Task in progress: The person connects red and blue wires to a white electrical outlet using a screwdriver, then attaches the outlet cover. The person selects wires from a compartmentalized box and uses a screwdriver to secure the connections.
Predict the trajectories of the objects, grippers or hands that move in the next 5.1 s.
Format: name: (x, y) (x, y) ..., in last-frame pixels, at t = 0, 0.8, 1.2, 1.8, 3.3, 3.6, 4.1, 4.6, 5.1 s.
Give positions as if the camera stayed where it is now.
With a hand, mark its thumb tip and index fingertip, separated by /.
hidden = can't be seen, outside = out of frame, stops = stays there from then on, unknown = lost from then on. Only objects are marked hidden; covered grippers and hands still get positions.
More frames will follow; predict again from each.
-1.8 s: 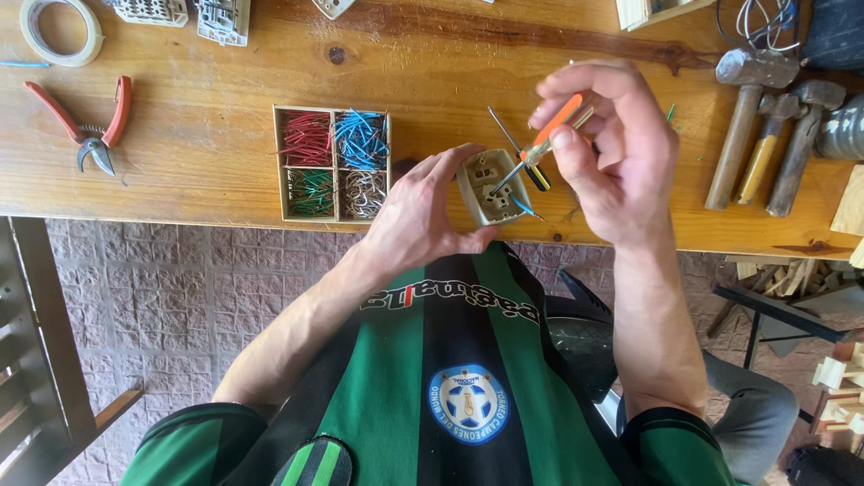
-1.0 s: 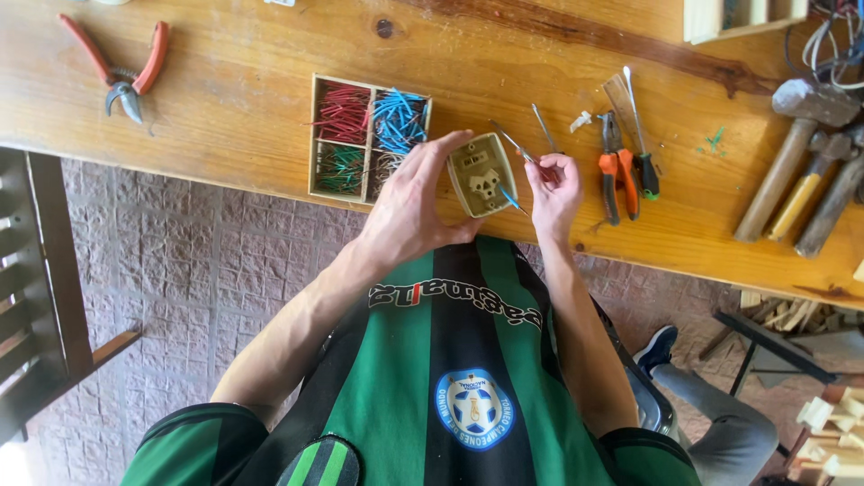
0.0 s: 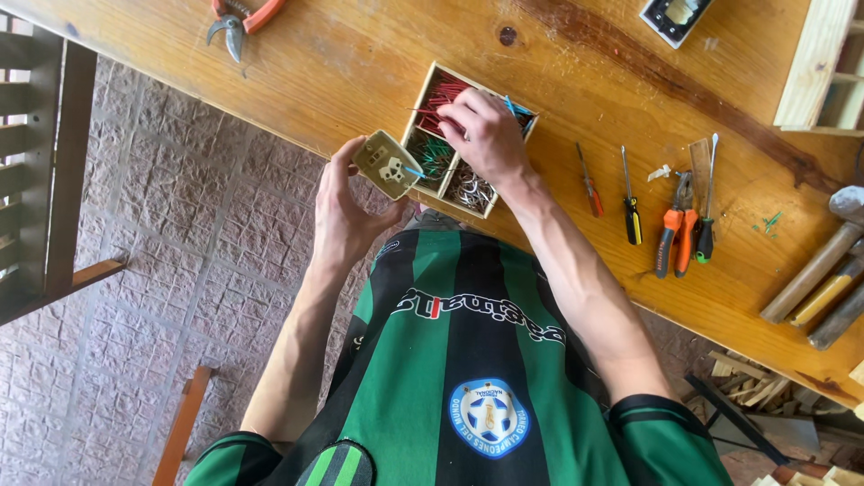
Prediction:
white electrical outlet box: (387, 165) (435, 145) (513, 160) (525, 168) (538, 171) (541, 173) (546, 184) (552, 189) (555, 192)
short red wire: (432, 112) (512, 152) (549, 209) (556, 216) (591, 222) (603, 237) (567, 221) (582, 232) (583, 231)
left hand: (410, 203)/(363, 133) (456, 189)/(411, 111) (526, 209)/(495, 120) (527, 215)/(509, 128) (552, 223)/(517, 131) (550, 226)/(521, 136) (554, 235)/(529, 143) (558, 244)/(541, 148) (561, 247)/(546, 151)
right hand: (442, 121)/(441, 115) (514, 165)/(518, 154) (533, 200)/(536, 200) (545, 205)/(545, 202) (579, 226)/(588, 219) (638, 235)/(601, 228) (586, 232)/(571, 224) (579, 233)/(585, 232) (577, 224)/(580, 228)

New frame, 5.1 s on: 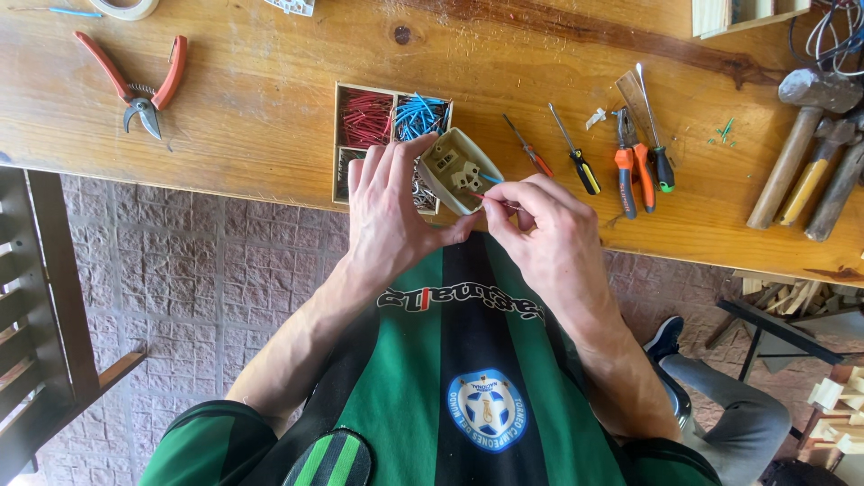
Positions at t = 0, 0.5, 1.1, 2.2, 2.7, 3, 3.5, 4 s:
white electrical outlet box: (459, 171) (459, 168) (474, 159) (505, 173) (505, 179) (503, 180) (510, 172) (509, 172)
orange tester screwdriver: (529, 149) (529, 149) (529, 149) (529, 149) (551, 157) (573, 169) (574, 186) (554, 186)
short red wire: (494, 201) (489, 197) (492, 186) (506, 204) (504, 208) (508, 206) (517, 201) (515, 201)
left hand: (485, 222)/(435, 136) (484, 218)/(429, 135) (496, 208)/(446, 127) (496, 206)/(494, 152) (495, 209)/(497, 161) (498, 212)/(493, 160) (506, 204)/(505, 149) (504, 201)/(504, 149)
right hand: (486, 196)/(490, 199) (486, 193)/(483, 195) (488, 187)/(491, 186) (531, 177)/(551, 151) (547, 179)/(558, 168) (573, 195)/(576, 183) (568, 191)/(571, 185) (547, 189)/(550, 183)

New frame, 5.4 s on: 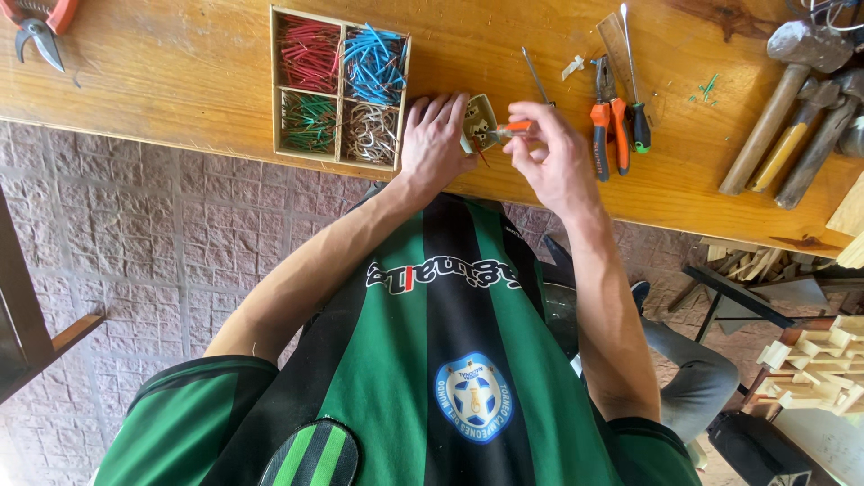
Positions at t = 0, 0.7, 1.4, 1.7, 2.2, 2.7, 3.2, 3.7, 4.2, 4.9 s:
orange tester screwdriver: (510, 130) (509, 132) (515, 130) (515, 137) (515, 139) (517, 140) (513, 137) (509, 138) (516, 147) (512, 133)
right hand: (515, 139)/(511, 111) (519, 139)/(518, 110) (517, 127)/(514, 117) (520, 148)/(518, 121) (522, 156)/(524, 122) (494, 133)/(525, 139) (512, 145)/(516, 130) (515, 144)/(508, 133) (502, 150)/(518, 118) (507, 145)/(521, 111)

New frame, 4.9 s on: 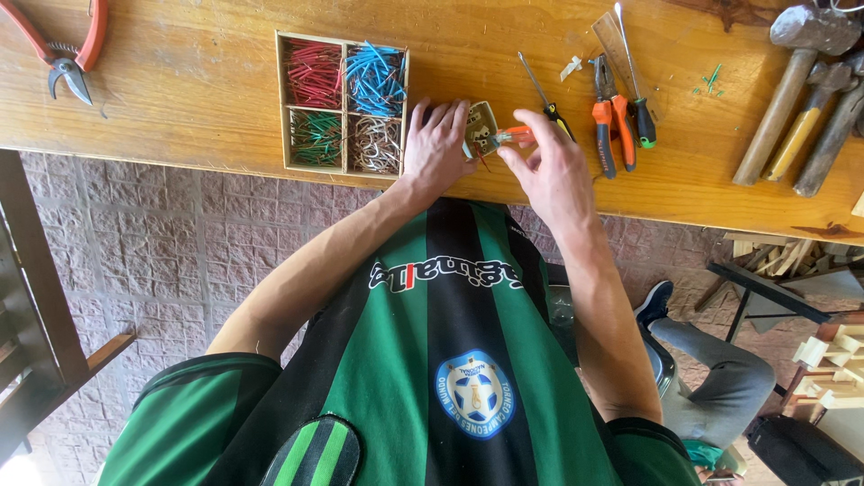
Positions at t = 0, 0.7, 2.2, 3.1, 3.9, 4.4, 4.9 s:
orange tester screwdriver: (509, 135) (490, 157) (518, 121) stops
short red wire: (483, 159) hidden (469, 153) stops
left hand: (472, 163)/(466, 101) (481, 151)/(468, 102) (460, 161)/(473, 86) (362, 138)/(356, 131) (367, 130)/(362, 129) (362, 134)/(359, 131) (389, 154)/(384, 158)
right hand: (505, 147)/(517, 113) (500, 155)/(495, 128) (515, 134)/(526, 128) (507, 145)/(506, 140) (506, 159)/(502, 154) (503, 157)/(499, 152) (496, 158)/(492, 153)

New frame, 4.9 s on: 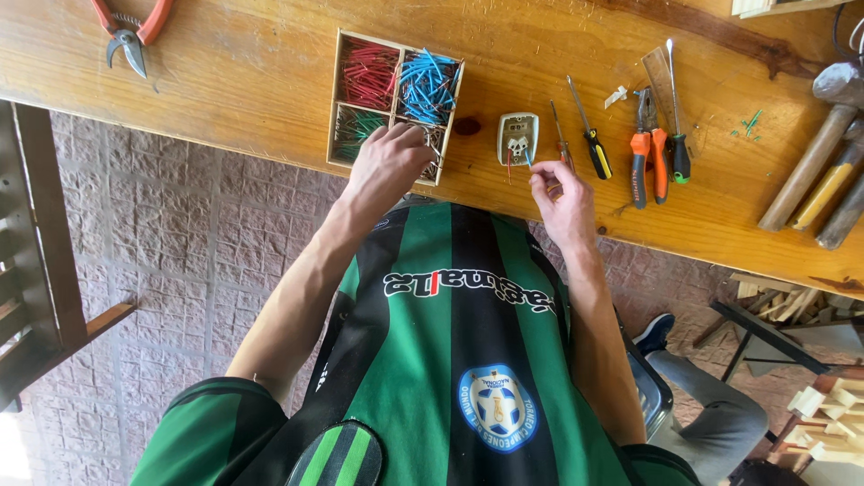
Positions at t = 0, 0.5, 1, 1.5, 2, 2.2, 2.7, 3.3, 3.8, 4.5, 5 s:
white electrical outlet box: (517, 139) (517, 139) (517, 139) (517, 139) (517, 139) (517, 139) (521, 153) (545, 163) (546, 166) (552, 178) (547, 168)
short red wire: (509, 163) (509, 163) (509, 163) (509, 163) (509, 163) (509, 163) (523, 183) (531, 182) (536, 183) (541, 210) (541, 201)
short white wire: (433, 149) (419, 138) (437, 163) (563, 194) (601, 200) (620, 192) (605, 185) (601, 185) (594, 185) (608, 177) (845, 225)
left hand: (430, 162)/(425, 165) (419, 144)/(423, 136) (438, 147)/(432, 132) (512, 199)/(510, 189) (526, 196)/(530, 174) (492, 176)/(537, 110) (520, 194)/(527, 124) (544, 210)/(555, 124) (550, 214)/(548, 130) (550, 237)/(552, 134) (550, 229)/(547, 124)
right hand: (535, 178)/(532, 173) (533, 173)/(529, 168) (461, 183)/(466, 163) (505, 222)/(512, 203) (529, 226)/(533, 211) (553, 211)/(559, 198) (542, 198)/(550, 193) (558, 174)/(575, 163) (558, 179)/(570, 184) (566, 190)/(570, 186) (637, 224)/(646, 209)

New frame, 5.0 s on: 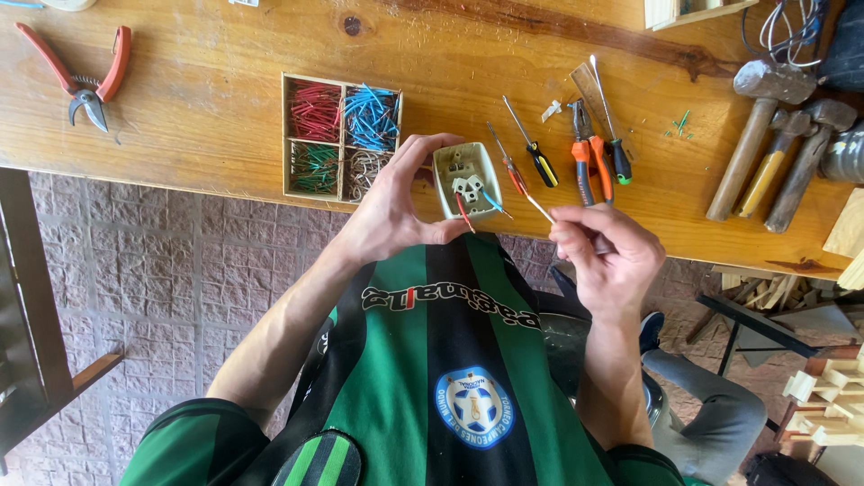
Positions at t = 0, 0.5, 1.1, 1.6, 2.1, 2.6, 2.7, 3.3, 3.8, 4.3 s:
white electrical outlet box: (467, 181) (458, 179) (452, 180) (451, 165) (459, 170) (463, 184) (462, 185) (459, 190) (463, 193) (465, 196)
orange tester screwdriver: (508, 159) (508, 159) (508, 159) (508, 159) (561, 137) (562, 183) (556, 178) (511, 173) (516, 165) (533, 162)
short red wire: (464, 212) (452, 223) (447, 219) (448, 200) (458, 209) (460, 227) stops
short white wire: (539, 208) (493, 194) (490, 185) (490, 185) (490, 185) hidden hidden hidden hidden hidden
left hand: (470, 236)/(458, 142) (456, 228)/(450, 137) (454, 228)/(444, 135) (453, 215)/(437, 121) (464, 221)/(448, 119) (459, 234)/(456, 142) (456, 234)/(453, 142) (455, 236)/(455, 143) (457, 237)/(459, 148) (458, 236)/(463, 152)
right hand: (552, 225)/(559, 210) (486, 187)/(488, 180) (541, 165)/(548, 164) (528, 163)/(541, 157) (566, 154)/(579, 139) (603, 184)/(588, 160) (591, 176)/(578, 158) (508, 183)/(545, 129) (535, 157)/(555, 105) (532, 154)/(560, 114)

